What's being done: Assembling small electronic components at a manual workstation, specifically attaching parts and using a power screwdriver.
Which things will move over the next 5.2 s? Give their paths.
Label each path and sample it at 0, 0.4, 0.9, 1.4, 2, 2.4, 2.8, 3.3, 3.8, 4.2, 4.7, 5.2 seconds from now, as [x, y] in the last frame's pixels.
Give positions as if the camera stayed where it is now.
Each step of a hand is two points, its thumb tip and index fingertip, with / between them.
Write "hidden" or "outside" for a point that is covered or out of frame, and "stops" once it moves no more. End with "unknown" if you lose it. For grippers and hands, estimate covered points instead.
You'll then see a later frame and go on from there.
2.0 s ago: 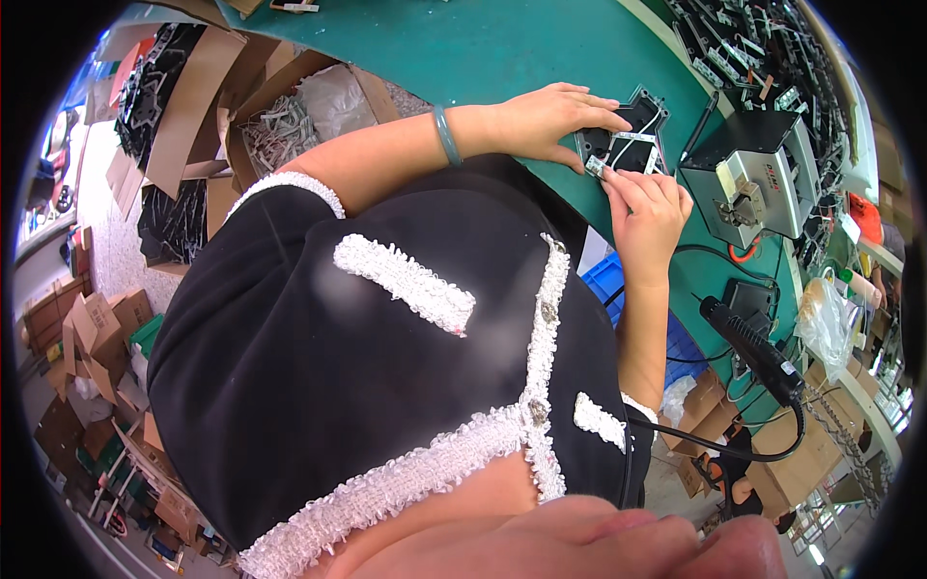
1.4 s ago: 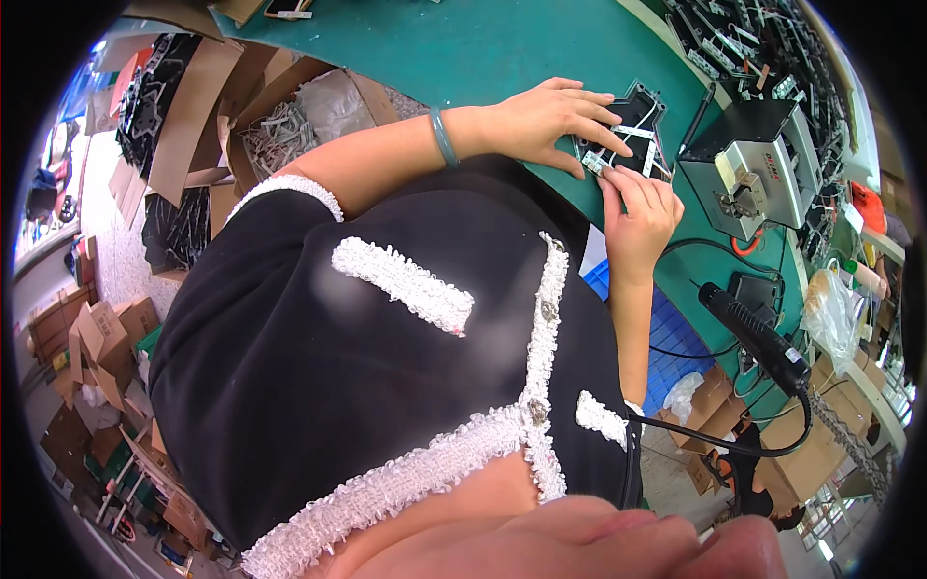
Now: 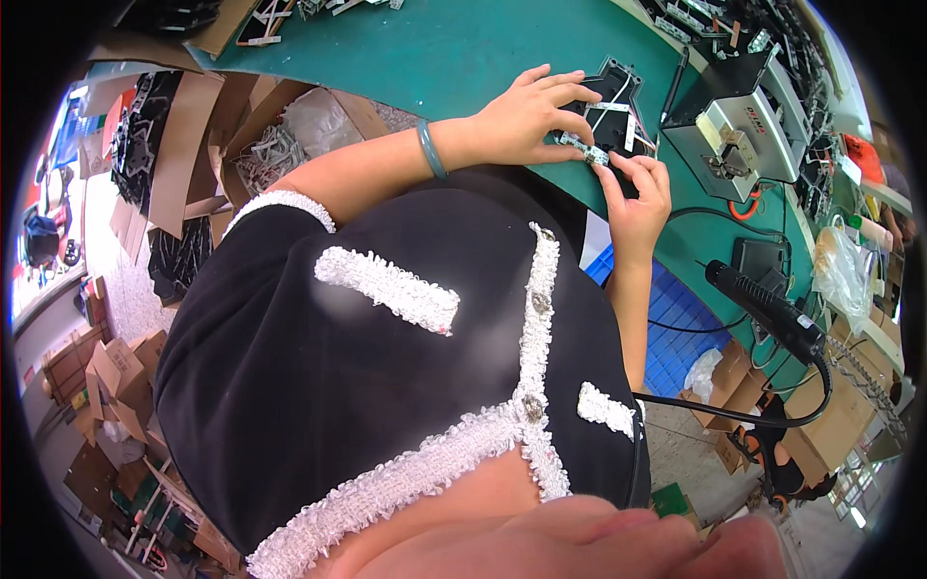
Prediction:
black plastic housing: [603, 113] [603, 113] [611, 118] [608, 112] [610, 115] [616, 113] stops
wired circuit board strips: [605, 136] [603, 131] [618, 129] [609, 127] [610, 130] [616, 129] [623, 134] [624, 139] [633, 143] [626, 140] stops
black electric screwdriver: [765, 310] [765, 310] [765, 310] [765, 310] [765, 310] [765, 310] [765, 310] [765, 310] [799, 292] [836, 213] [740, 179] [726, 165]
left hand: [574, 155]/[583, 141] [560, 148]/[602, 123] [568, 143]/[610, 113] [569, 142]/[613, 103] [570, 144]/[610, 106] [580, 146]/[612, 118] [584, 151]/[611, 147] [594, 155]/[611, 145] [601, 165]/[609, 152] stops
right hand: [601, 169]/[614, 156] [590, 160]/[594, 146] [615, 159]/[611, 142] [603, 157]/[600, 144] [600, 163]/[597, 150] [610, 163]/[607, 148] [620, 166]/[628, 159] [619, 187]/[634, 171] [789, 259]/[824, 263] [860, 232]/[849, 168] [784, 238]/[754, 124] [771, 226]/[739, 117]

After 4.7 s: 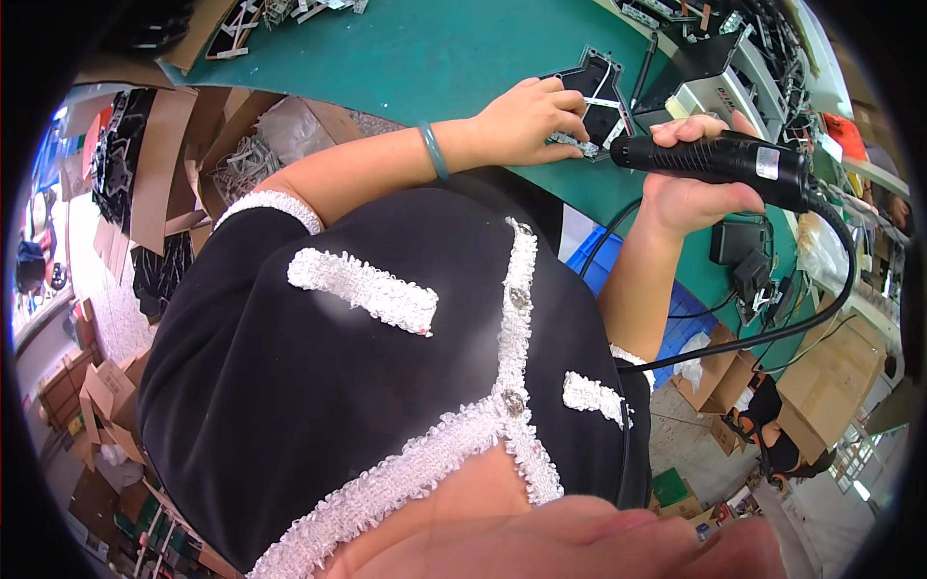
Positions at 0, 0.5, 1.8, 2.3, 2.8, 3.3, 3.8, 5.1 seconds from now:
wired circuit board strips: [595, 127] [596, 127] [598, 127] [591, 129] [590, 119] [589, 105] [588, 108] [599, 106]
black electric screwdriver: [713, 162] [700, 154] [763, 195] [792, 170] [672, 131] [654, 126] [650, 127] [752, 303]
left hand: [573, 154]/[580, 141] [572, 158]/[580, 143] [550, 147]/[588, 130] [548, 145]/[581, 119] [553, 150]/[584, 118] [552, 153]/[582, 118] [551, 155]/[582, 120] [571, 123]/[585, 113]
right hand: [764, 220]/[728, 107] [750, 208]/[712, 101] [812, 259]/[791, 150] [839, 212]/[809, 135] [738, 190]/[683, 73] [706, 185]/[651, 69] [685, 184]/[630, 69] [647, 122]/[648, 86]

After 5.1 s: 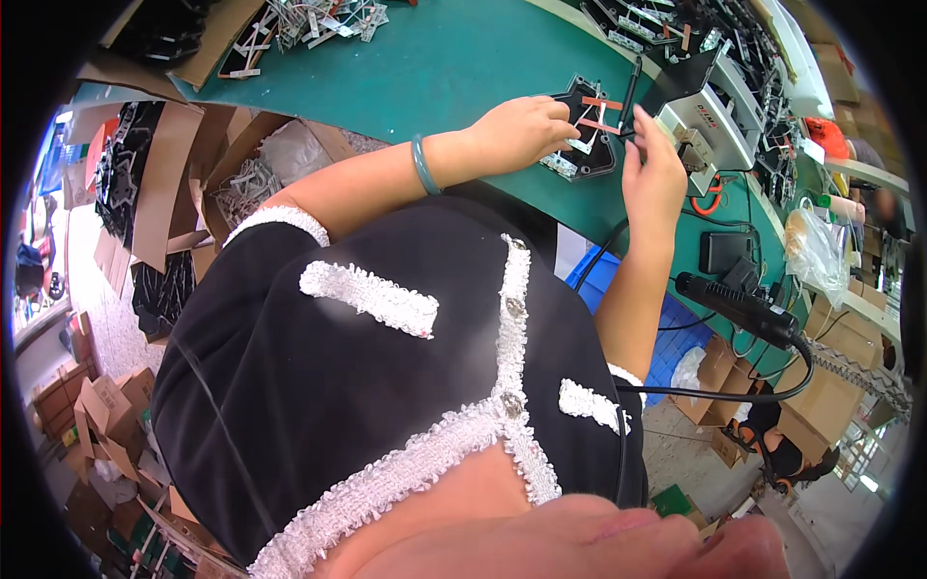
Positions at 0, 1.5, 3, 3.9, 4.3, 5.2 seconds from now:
wired circuit board strips: [587, 130] [583, 137] [583, 134] [585, 131] [605, 145] [583, 121]
black electric screwdriver: [739, 307] [799, 238] [696, 160] [722, 192] [782, 248] [770, 294]
left hand: [562, 148]/[574, 138] [570, 159]/[568, 146] [569, 161]/[567, 147] [574, 166]/[588, 145] [601, 179]/[604, 158] [557, 133]/[571, 126]
right hand: [631, 143]/[632, 109] [797, 209]/[809, 208] [738, 201]/[712, 109] [775, 266]/[761, 144] [764, 270]/[760, 163] [745, 267]/[760, 218]

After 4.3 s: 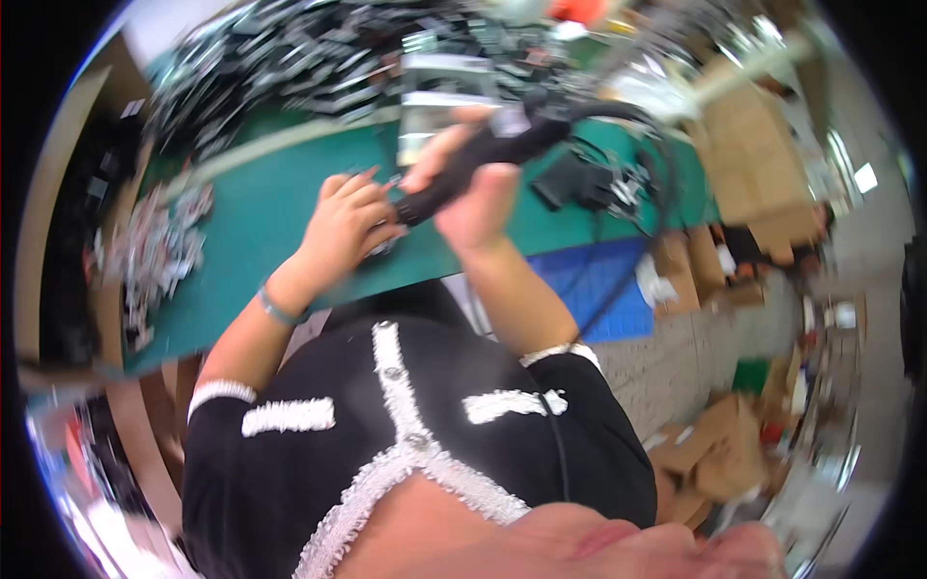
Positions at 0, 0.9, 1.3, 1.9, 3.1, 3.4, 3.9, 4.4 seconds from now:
black electric screwdriver: [478, 156] [496, 163] [514, 175] [500, 149] [459, 153] [456, 155] [542, 89] [498, 139]
left hand: [399, 234]/[388, 219] [359, 227]/[363, 213] [352, 228]/[355, 213] [378, 247]/[377, 234] [397, 247]/[394, 235] [398, 246]/[396, 234] [386, 253]/[384, 230] [385, 245]/[377, 234]
right hand: [507, 179]/[457, 110] [520, 188]/[512, 138] [525, 179]/[500, 135] [501, 153]/[464, 106] [429, 176]/[399, 136] [425, 180]/[396, 139] [546, 79]/[519, 52] [516, 148]/[451, 103]

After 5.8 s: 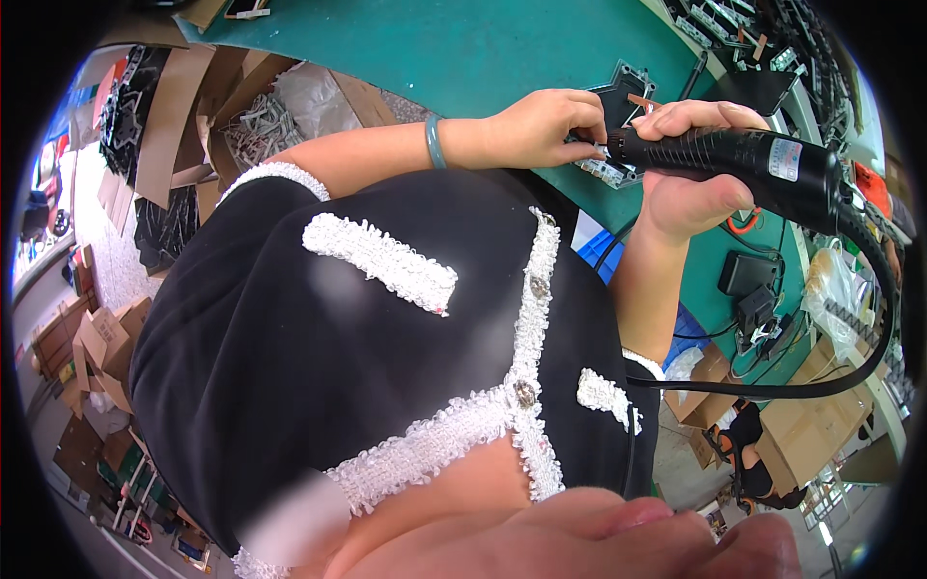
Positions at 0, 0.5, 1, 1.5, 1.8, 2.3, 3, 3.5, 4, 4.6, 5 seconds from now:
black plastic housing: [617, 122] [626, 138] [626, 138] [603, 107] [642, 48] hidden hidden hidden hidden hidden hidden
wired circuit board strips: [623, 145] [633, 152] [633, 152] [619, 121] [658, 71] hidden hidden hidden hidden hidden hidden
black electric screwdriver: [729, 164] [776, 307] [741, 318] stops
black plastic housing: hidden hidden hidden hidden hidden hidden hidden hidden hidden [542, 59] [559, 69]
left hand: [598, 158]/[595, 142] [610, 122]/[630, 91] unknown
right hand: [746, 215]/[717, 94] [784, 320]/[803, 233] [614, 203]/[641, 179] [579, 151]/[603, 119] [595, 102]/[631, 74] [611, 127]/[645, 104] [658, 141]/[666, 130] [654, 190]/[656, 184] [655, 195]/[658, 193] [650, 188]/[653, 185] [649, 184]/[652, 180]

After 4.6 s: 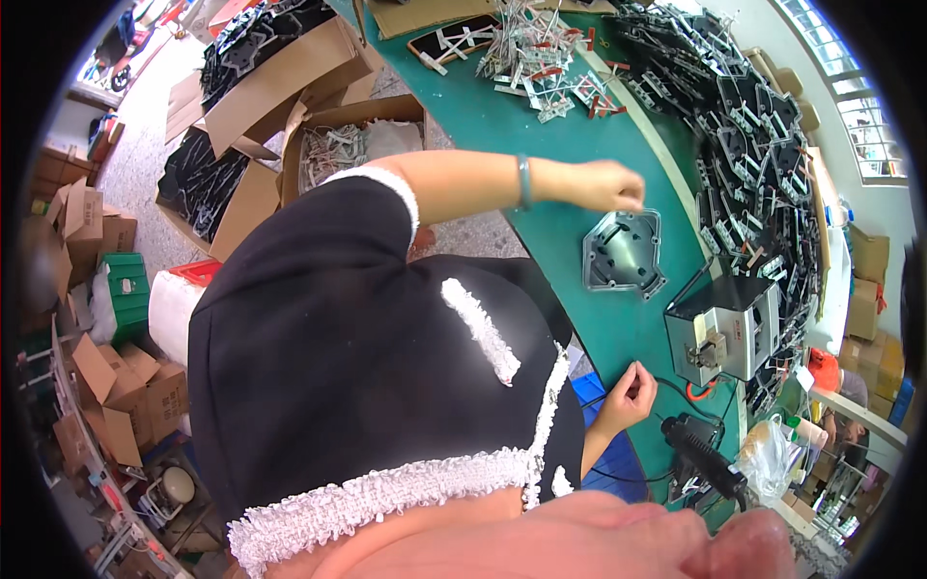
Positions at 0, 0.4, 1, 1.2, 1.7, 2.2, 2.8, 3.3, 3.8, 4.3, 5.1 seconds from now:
black plastic housing: [623, 253] [631, 265] [631, 265] [631, 265] [631, 265] [631, 265] [631, 265] [631, 265] [627, 263] [626, 268] [627, 271]
wired circuit board strips: hidden [647, 65] [613, 45] [632, 84] [676, 220] [695, 259] [672, 268] [673, 261] [698, 252] [624, 287] [619, 289]
left hand: [638, 201]/[634, 197] [619, 49]/[622, 48] outside [679, 44]/[677, 56] [679, 177]/[670, 166] [633, 264]/[647, 253] [673, 258]/[672, 261] [685, 243]/[686, 250] [591, 258]/[615, 238] [577, 288]/[601, 267] [581, 288]/[604, 270]
right hand: [635, 365]/[639, 363] [636, 361]/[639, 359] [648, 355]/[650, 352] [659, 326]/[664, 322] [673, 241]/[684, 232] [721, 277]/[733, 270] [661, 285]/[685, 276] [659, 284]/[675, 270] [692, 265]/[707, 255] [608, 312]/[615, 291] [606, 310]/[609, 293]

